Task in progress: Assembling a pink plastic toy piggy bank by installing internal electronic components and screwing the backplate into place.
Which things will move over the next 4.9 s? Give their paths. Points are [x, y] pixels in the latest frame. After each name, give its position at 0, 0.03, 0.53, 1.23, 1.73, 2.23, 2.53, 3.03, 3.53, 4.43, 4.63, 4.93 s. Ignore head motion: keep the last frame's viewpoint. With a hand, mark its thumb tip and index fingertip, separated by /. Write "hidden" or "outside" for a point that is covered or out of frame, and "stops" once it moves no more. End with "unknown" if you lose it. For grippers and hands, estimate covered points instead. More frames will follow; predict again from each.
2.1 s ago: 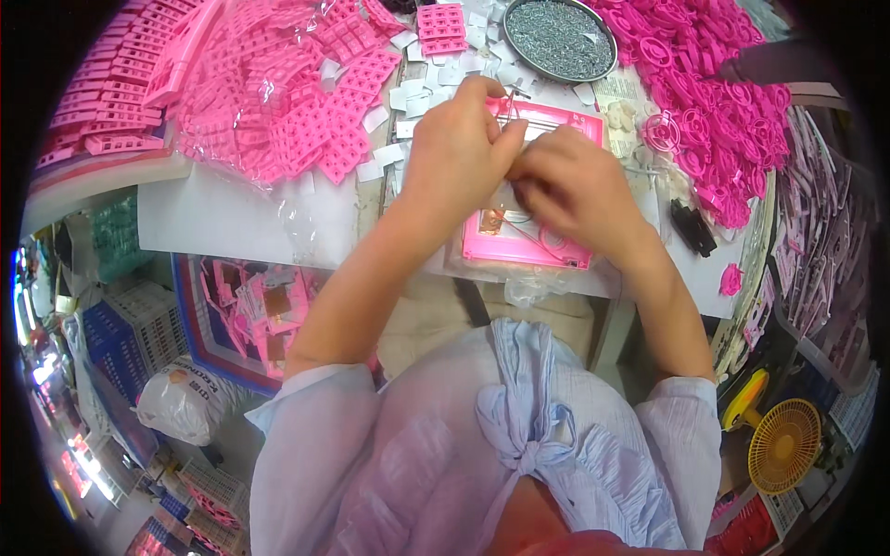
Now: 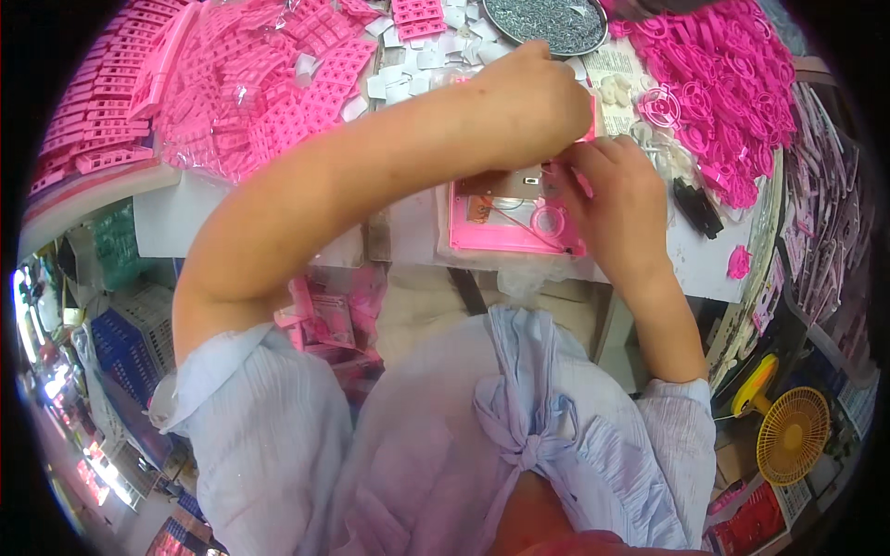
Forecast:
small wired contact switch: hidden hidden hidden [545, 134] [543, 137] [530, 115] [522, 101] [507, 78] [523, 108] [507, 133] [506, 135] [486, 128]
left hand: [535, 134]/[536, 130] [536, 133]/[538, 130] [524, 141]/[525, 127] [527, 110]/[525, 107] [521, 111]/[525, 109] [509, 123]/[516, 115] [525, 114]/[528, 103] [499, 80]/[491, 70] [503, 122]/[502, 113] [486, 143]/[498, 126] [488, 143]/[490, 129] [472, 137]/[474, 123]
right hand: [561, 173]/[568, 166] [563, 170]/[570, 164] [578, 157]/[575, 146] [556, 138]/[563, 124] [573, 169]/[556, 153] [563, 166]/[552, 141] [564, 164]/[547, 141] [555, 138]/[551, 122] [532, 128]/[531, 106] outside outside outside

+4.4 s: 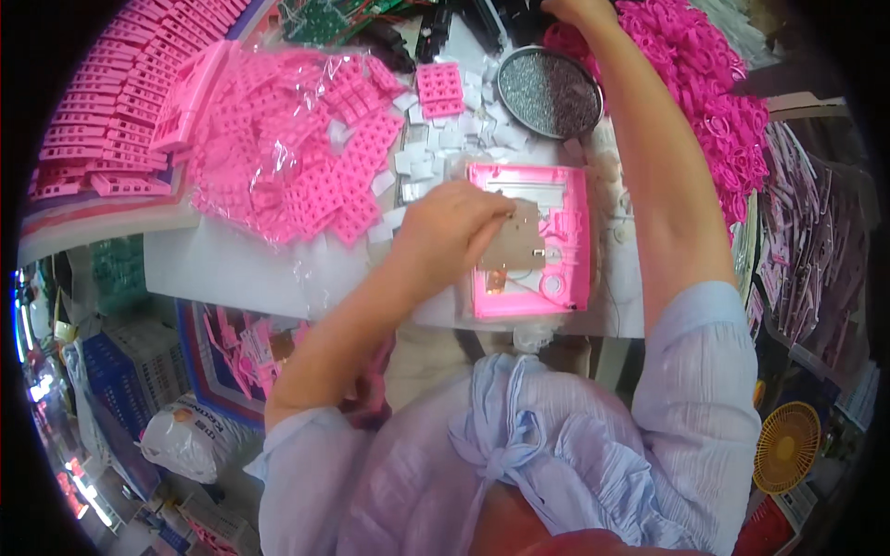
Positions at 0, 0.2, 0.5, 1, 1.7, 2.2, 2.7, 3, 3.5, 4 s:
small wired contact switch: [516, 210] [515, 212] [498, 205] [521, 214] hidden hidden hidden hidden hidden hidden
black plastic feeder module: hidden hidden [570, 16] [537, 221] [519, 227] [516, 230] [536, 222] [536, 222] [536, 222] [527, 224]
gray electric screwdriver: [721, 80] [721, 80] [721, 80] [721, 80] [721, 80] [721, 80] [721, 80] [686, 73] [724, 256] [702, 235]
left hand: [497, 218]/[509, 204] [500, 218]/[502, 206] [486, 213]/[488, 201] [499, 215]/[503, 206] [502, 221]/[500, 208] [509, 210]/[499, 204] [539, 95]/[530, 94] [547, 100]/[539, 101] [531, 232]/[539, 225] [520, 244]/[516, 212]
right hand: [544, 8]/[561, 5] [533, 6]/[556, 1] [558, 15]/outside [544, 237]/[547, 196] [543, 241]/[534, 217] [549, 250]/[539, 216] unknown

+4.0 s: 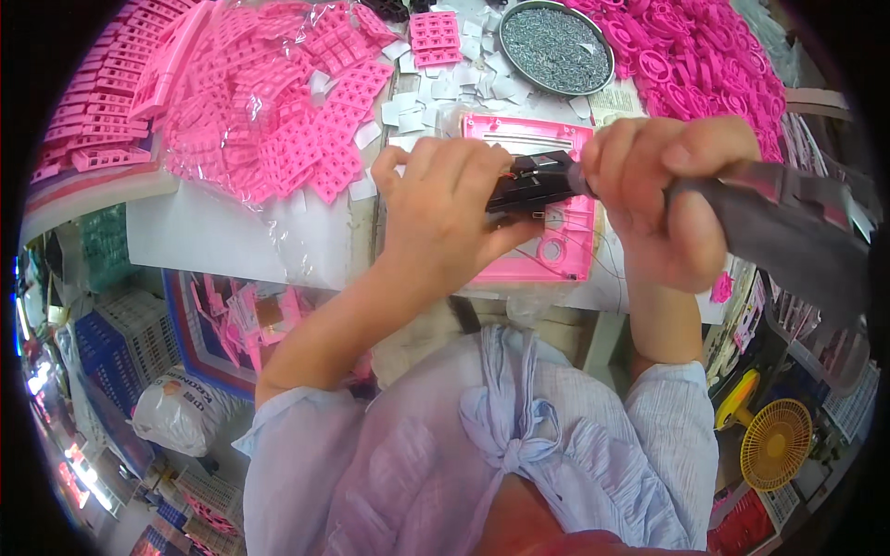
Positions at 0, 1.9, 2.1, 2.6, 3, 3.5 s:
black plastic feeder module: [528, 185] [521, 135] [522, 137] [521, 139] [521, 139] [546, 143]
gray electric screwdriver: [737, 215] hidden hidden [762, 87] [771, 137] [769, 165]
left hand: [519, 207]/[517, 171] [518, 198]/[506, 137] [517, 191]/[509, 135] [539, 51]/[535, 52] [565, 130]/[560, 121] [561, 159]/[561, 124]
right hand: [697, 218]/[674, 141] [560, 162]/[553, 123] [567, 175]/[554, 127] [781, 71]/outside [758, 99]/[732, 4] [733, 160]/[727, 61]

